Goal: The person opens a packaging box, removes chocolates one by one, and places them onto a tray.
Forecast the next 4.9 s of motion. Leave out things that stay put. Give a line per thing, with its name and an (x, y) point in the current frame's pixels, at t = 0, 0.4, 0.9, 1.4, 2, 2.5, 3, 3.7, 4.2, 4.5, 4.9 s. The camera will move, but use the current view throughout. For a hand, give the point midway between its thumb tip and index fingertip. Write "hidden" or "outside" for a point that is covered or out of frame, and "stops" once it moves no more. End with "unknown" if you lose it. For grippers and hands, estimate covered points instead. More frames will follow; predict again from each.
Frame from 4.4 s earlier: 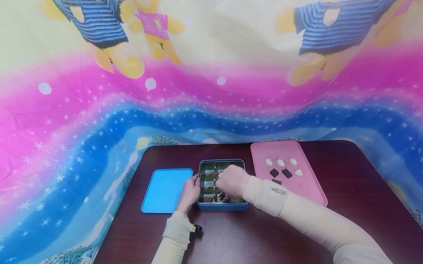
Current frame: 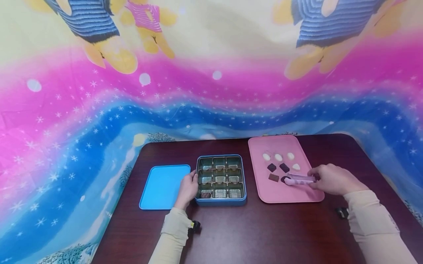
pink tongs: (300, 179) (302, 175) (303, 179) (304, 181) (303, 180) (291, 164) (256, 158) (223, 178) (214, 189) (210, 189) (206, 193)
right hand: (312, 183) (314, 178) (315, 181) (316, 187) (314, 185) (300, 167) (268, 164) (229, 180) (223, 188) (220, 189) (209, 191)

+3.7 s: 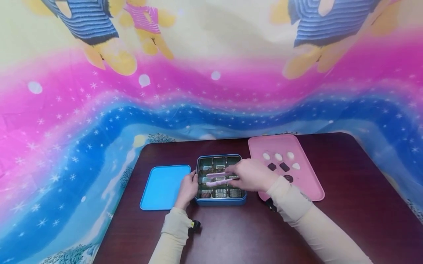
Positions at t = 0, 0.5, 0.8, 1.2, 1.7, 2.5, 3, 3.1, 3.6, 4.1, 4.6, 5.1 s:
pink tongs: (223, 178) (214, 189) (210, 189) (206, 193) (208, 190) (211, 184) (236, 169) (243, 165) (270, 158) (293, 160) (306, 166) (309, 174)
brown rectangular chocolate: (206, 196) (206, 196) (206, 196) hidden hidden (206, 188) (228, 169) (234, 165) (259, 157) (281, 157) (296, 164) (300, 174)
right hand: (229, 179) (223, 188) (220, 189) (209, 190) (205, 190) (220, 184) (246, 171) (252, 169) (280, 164) (301, 165) (315, 170) (317, 177)

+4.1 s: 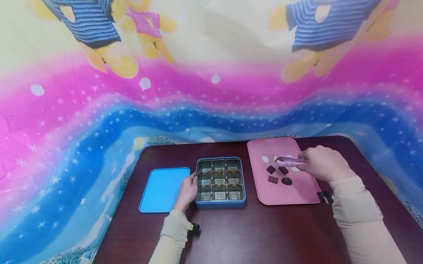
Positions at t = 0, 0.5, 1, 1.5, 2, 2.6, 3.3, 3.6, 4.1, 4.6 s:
pink tongs: (291, 162) (305, 169) (308, 176) (307, 178) (308, 177) (303, 160) (319, 160) (327, 167) (330, 179) (330, 181)
brown rectangular chocolate: (280, 159) (295, 167) (299, 176) stops
right hand: (300, 167) (313, 172) (316, 179) (317, 182) (317, 182) (311, 165) (329, 168) (335, 175) (338, 187) (338, 190)

